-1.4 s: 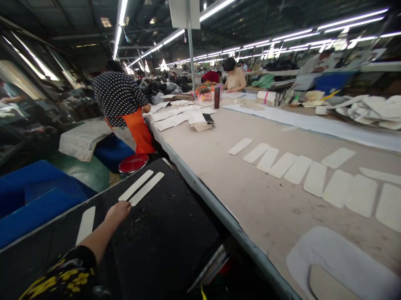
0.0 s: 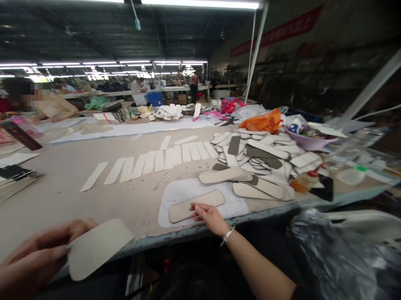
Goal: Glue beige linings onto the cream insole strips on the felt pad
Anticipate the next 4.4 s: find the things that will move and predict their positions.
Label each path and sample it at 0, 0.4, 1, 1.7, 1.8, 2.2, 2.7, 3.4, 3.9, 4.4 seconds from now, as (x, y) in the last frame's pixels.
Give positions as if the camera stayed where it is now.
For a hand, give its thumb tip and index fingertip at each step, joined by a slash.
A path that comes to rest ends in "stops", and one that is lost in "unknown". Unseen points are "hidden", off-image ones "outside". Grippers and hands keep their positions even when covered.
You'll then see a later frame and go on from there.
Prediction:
right hand: (196, 206)/(190, 207) (202, 195)/(198, 203) (220, 195)/(220, 195) (220, 195)/(224, 197) (221, 195)/(223, 197) (221, 195)/(223, 198) (221, 195)/(223, 197) (220, 195)/(223, 198) (221, 189)/(222, 186) (200, 212)/(201, 196)

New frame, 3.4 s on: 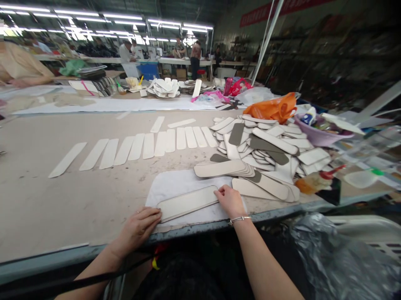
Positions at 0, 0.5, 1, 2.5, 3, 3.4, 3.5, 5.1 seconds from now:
beige lining: (188, 205) (188, 205) (188, 205) (188, 205) (193, 211) (265, 125) (272, 142) (272, 142)
cream insole strip: (188, 203) (188, 203) (188, 203) (188, 203) (193, 211) (265, 125) (272, 142) (272, 142)
beige lining: (254, 189) (254, 189) (254, 189) (254, 189) (254, 189) (254, 189) (256, 190) (186, 204)
right hand: (217, 192)/(219, 195) (218, 187)/(220, 182) (192, 213)/(195, 193) (208, 198)/(217, 184) (229, 186)/(236, 195) (249, 170)/(252, 161) (234, 193)/(236, 181) (191, 201)/(190, 190)

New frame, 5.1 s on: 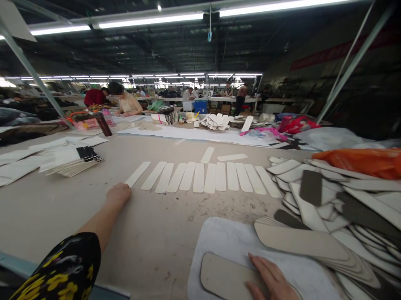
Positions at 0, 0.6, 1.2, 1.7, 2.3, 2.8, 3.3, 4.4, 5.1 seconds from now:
beige lining: (241, 281) (248, 296) stops
cream insole strip: (137, 174) (145, 213) (228, 278) (247, 288) (247, 286) (248, 289) stops
left hand: (133, 188)/(128, 191) (133, 218)/(133, 213) unknown
right hand: (252, 281)/(249, 259) (265, 281)/(261, 253) (301, 293)/(281, 289) outside/(308, 297) outside/(303, 291) outside/(303, 283) outside/(301, 281) outside/(301, 276) outside/(303, 279)

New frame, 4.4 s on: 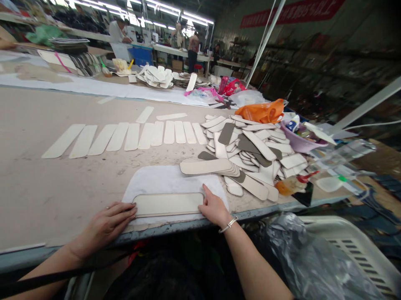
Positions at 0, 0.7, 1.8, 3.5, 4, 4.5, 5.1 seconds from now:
beige lining: (169, 205) (169, 205) (169, 205) (172, 206) (166, 214) (250, 124) hidden
cream insole strip: (169, 203) (169, 204) (165, 202) (172, 205) (166, 214) (250, 124) hidden
left hand: (128, 220)/(137, 214) (129, 218)/(138, 214) (123, 215)/(129, 207) (139, 206)/(141, 206) unknown
right hand: (203, 207)/(204, 185) (203, 202)/(205, 187) (185, 213)/(191, 193) (211, 190)/(206, 194) (208, 195)/(213, 206) (258, 164)/(254, 161) (224, 180)/(221, 173)

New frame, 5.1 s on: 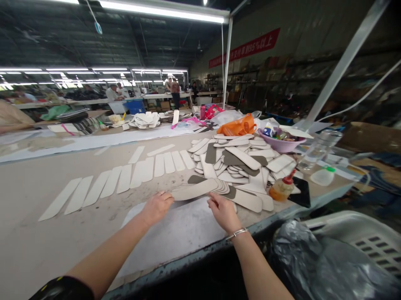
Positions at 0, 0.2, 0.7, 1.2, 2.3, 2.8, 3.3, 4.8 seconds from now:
beige lining: (192, 191) (179, 202) (153, 241) (150, 245) stops
cream insole strip: (61, 198) (61, 198) (61, 198) (58, 199) hidden (126, 250) (151, 241) (152, 240)
left hand: (171, 202)/(172, 204) (155, 217)/(158, 216) (70, 248)/(78, 246) (56, 219)/(48, 221) unknown
right hand: (209, 201)/(206, 194) (201, 207)/(197, 199) (168, 251)/(163, 235) (170, 250)/(165, 232) (171, 219)/(170, 217) (173, 226)/(172, 228) (185, 220)/(188, 214) (185, 220)/(188, 221)

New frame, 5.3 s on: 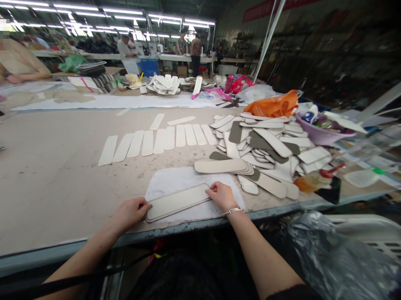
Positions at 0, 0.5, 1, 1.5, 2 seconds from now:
left hand: (151, 205)/(145, 214) (142, 207)/(140, 208) (142, 225)/(151, 217) stops

